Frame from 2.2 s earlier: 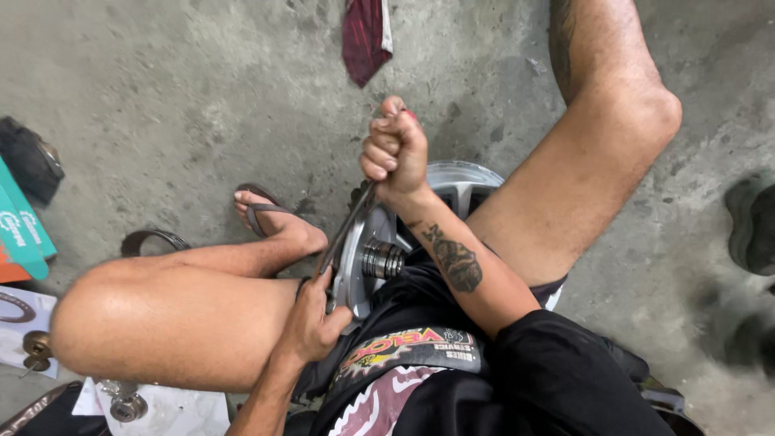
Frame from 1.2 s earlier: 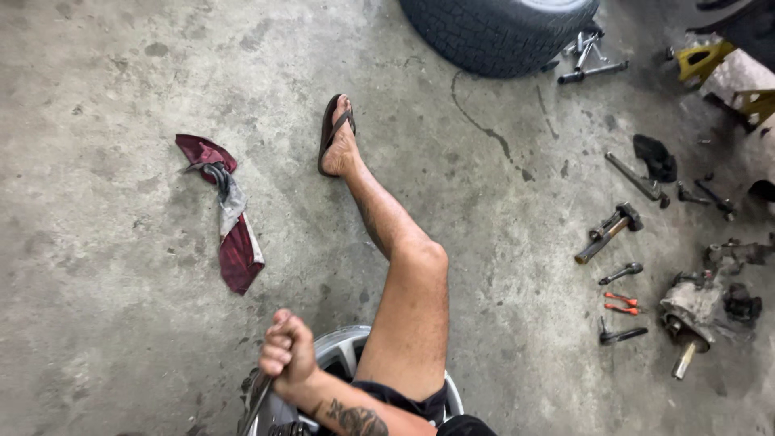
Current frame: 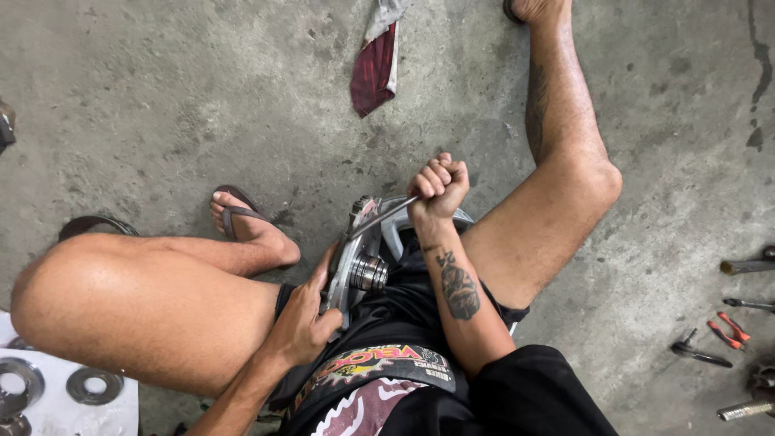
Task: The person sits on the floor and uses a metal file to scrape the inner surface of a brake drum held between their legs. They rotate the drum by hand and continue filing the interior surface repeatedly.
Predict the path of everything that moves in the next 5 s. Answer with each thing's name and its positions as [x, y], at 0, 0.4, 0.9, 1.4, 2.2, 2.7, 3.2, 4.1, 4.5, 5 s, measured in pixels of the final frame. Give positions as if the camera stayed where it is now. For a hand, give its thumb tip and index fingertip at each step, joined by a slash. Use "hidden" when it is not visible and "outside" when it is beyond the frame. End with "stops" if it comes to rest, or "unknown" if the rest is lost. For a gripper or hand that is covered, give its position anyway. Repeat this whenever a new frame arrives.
round silver metal drum with central hub: [355, 266] [362, 261] [370, 252] [371, 257] [369, 255] [372, 257] [371, 256] [335, 249] [339, 224] [349, 244]
metal file with red handle: [394, 210] [383, 215] [400, 183] [382, 216] [379, 203] [392, 197] [393, 199] [346, 242] [360, 229] [361, 227]
left hand: [336, 313]/[333, 234] [339, 309]/[340, 238] [345, 299]/[350, 239] [348, 302]/[352, 240] [346, 301]/[350, 243] [348, 301]/[352, 240] [345, 301]/[351, 237] [369, 187]/[372, 194] [370, 181]/[369, 188] [378, 183]/[375, 188]
right hand: [442, 157]/[446, 160] [434, 156]/[441, 159] [441, 146]/[445, 155] [441, 145]/[446, 146] [427, 149]/[430, 153] [431, 141]/[436, 144] [444, 138]/[447, 140] [399, 180]/[398, 185] [413, 167]/[413, 175] [429, 155]/[432, 161]

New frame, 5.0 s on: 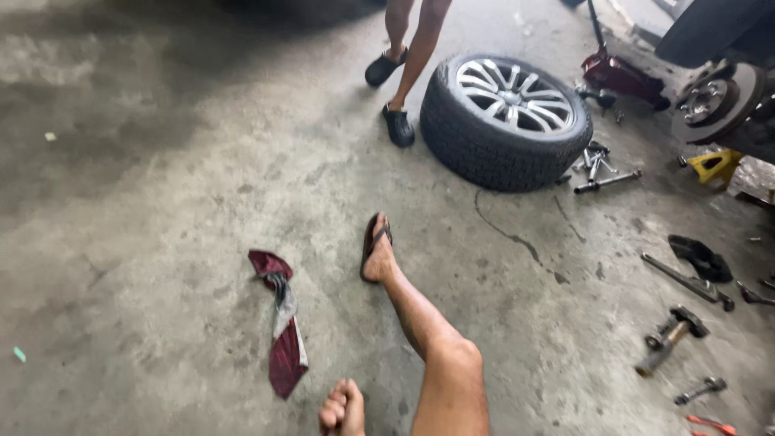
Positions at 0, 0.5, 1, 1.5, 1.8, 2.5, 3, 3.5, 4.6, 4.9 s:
metal file with red handle: [308, 427] [309, 424] [327, 370] [314, 398] [327, 383] [318, 387] [301, 406] [343, 356] [303, 396] [294, 411]
left hand: [317, 383]/[315, 389] outside/[315, 418] outside outside outside/[290, 433] outside outside [299, 433]/outside outside outside
right hand: [343, 341]/[346, 345] [348, 341]/[345, 350] [350, 323]/[350, 326] [332, 328]/[333, 324] [334, 324]/[337, 323] [334, 326]/[338, 332] [323, 331]/[328, 331] [360, 304]/[363, 305] [318, 337]/[324, 339] [322, 338]/[327, 340]

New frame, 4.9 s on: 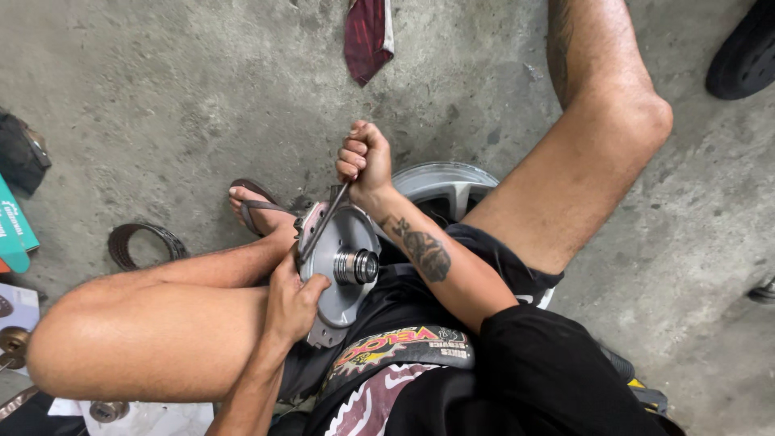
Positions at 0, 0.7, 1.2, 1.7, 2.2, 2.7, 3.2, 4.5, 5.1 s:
round silver metal drum with central hub: [339, 266] [334, 271] [335, 269] [336, 269] [337, 270] [335, 273] [338, 268] [326, 278] [327, 275]
metal file with red handle: [335, 201] [334, 203] [356, 183] [352, 190] [325, 214] [357, 182] [364, 178] [334, 156] [315, 207]
left hand: [324, 279]/[325, 253] [313, 282]/[316, 259] [314, 282]/[317, 263] [314, 283]/[318, 256] [318, 285]/[319, 252] [316, 284]/[318, 248] [318, 282]/[323, 258] [313, 267]/[309, 243] [313, 270]/[307, 244]
right hand: [382, 123]/[388, 128] [371, 133]/[375, 134] [387, 128]/[391, 138] [384, 124]/[391, 136] [357, 138]/[361, 137] [377, 125]/[383, 135] [391, 118]/[397, 121] [300, 235]/[285, 228] [305, 229]/[283, 214]

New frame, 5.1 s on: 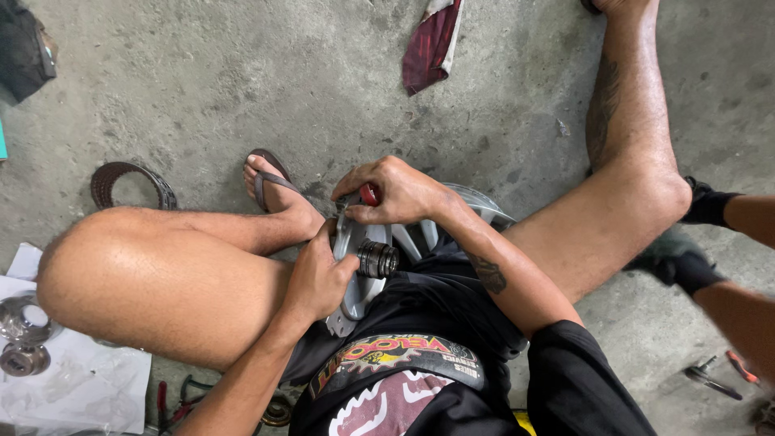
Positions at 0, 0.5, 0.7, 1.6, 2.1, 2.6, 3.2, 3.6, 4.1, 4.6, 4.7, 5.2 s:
round silver metal drum with central hub: [361, 264] [363, 264] [364, 264] [364, 264] [366, 264] [367, 269] [358, 266] [378, 265] [385, 269] stops
metal file with red handle: [369, 195] [368, 192] [366, 191] [363, 190] [365, 184] [367, 189] [356, 186] [396, 185] [405, 192] [407, 196] stops
left hand: [350, 256]/[344, 230] [352, 258]/[348, 229] [352, 257]/[349, 226] [351, 258]/[350, 232] [352, 261]/[350, 227] [353, 264]/[354, 233] [349, 262]/[346, 236] [372, 255]/[360, 240] [379, 256]/[370, 240] stops
right hand: [355, 214]/[335, 193] [358, 211]/[340, 196] [360, 210]/[343, 196] [363, 207]/[341, 197] [360, 209]/[337, 201] [361, 207]/[340, 197] [365, 215]/[343, 206] [380, 194]/[357, 195] [398, 184]/[373, 187] [396, 192]/[374, 195] [399, 192]/[377, 197] [390, 191]/[373, 189]

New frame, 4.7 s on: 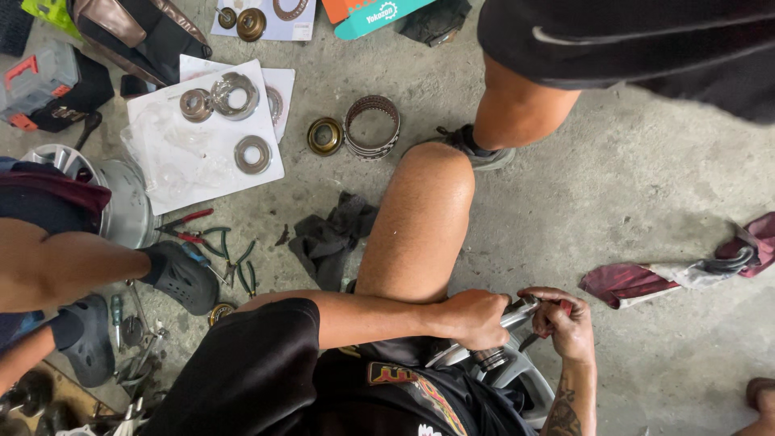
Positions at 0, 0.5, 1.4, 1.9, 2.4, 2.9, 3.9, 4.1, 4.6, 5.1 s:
round silver metal drum with central hub: [487, 345] [482, 343] [485, 310] [490, 307] [495, 310] [496, 311] [499, 312] [499, 313] [493, 312] [510, 344]
metal file with red handle: [547, 323] [545, 326] [549, 286] [550, 272] [551, 275] [556, 276] [552, 272] [553, 274] [570, 283] [602, 344]
left hand: [498, 334]/[496, 314] [496, 333]/[493, 314] [492, 301]/[499, 281] [494, 296]/[503, 284] [496, 299]/[505, 286] [496, 298]/[509, 286] [497, 301]/[508, 290] [498, 303]/[508, 291] [491, 302]/[501, 290] [494, 337]/[534, 320]
right hand: [545, 314]/[526, 296] [541, 305]/[529, 290] [530, 279]/[521, 259] [533, 280]/[522, 259] [534, 280]/[526, 257] [539, 277]/[527, 257] [534, 276]/[524, 257] [535, 276]/[525, 255] [551, 291]/[543, 266] [588, 325]/[599, 318]

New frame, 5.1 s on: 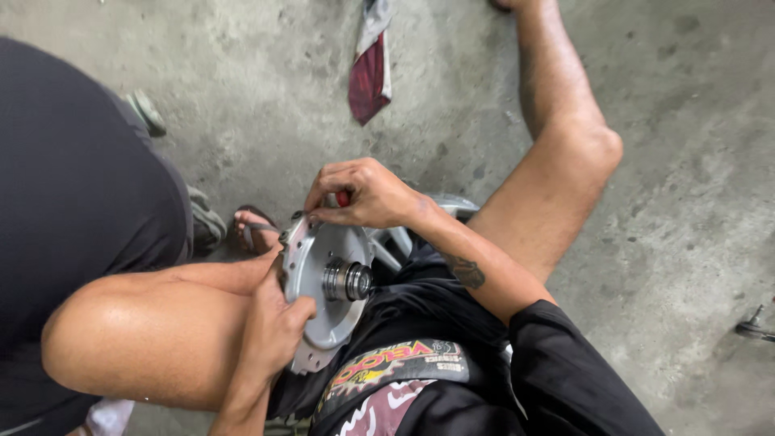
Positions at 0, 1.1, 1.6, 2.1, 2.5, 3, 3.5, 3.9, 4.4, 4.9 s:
round silver metal drum with central hub: [327, 283] [343, 278] [335, 281] [338, 289] [336, 288] [336, 286] [332, 283] [337, 283] [341, 281] [348, 284]
metal file with red handle: [343, 199] [496, 222] [469, 229] [454, 243] [442, 218] [412, 188] [382, 215] [368, 210] [341, 231] [356, 219]
left hand: [309, 302]/[314, 251] [321, 292]/[332, 255] [319, 294]/[329, 255] [320, 298]/[328, 252] [320, 295]/[326, 252] [317, 288]/[324, 254] [322, 287]/[327, 252] [323, 288]/[330, 250] [323, 292]/[334, 252] [324, 292]/[335, 256]
right hand: [322, 208]/[313, 199] [521, 192]/[519, 169] [502, 228]/[504, 205] [467, 255]/[466, 232] [459, 238]/[472, 227] [424, 181]/[437, 198] [389, 220]/[407, 200] [371, 222]/[383, 207] [365, 232]/[392, 210] [353, 232]/[374, 210]

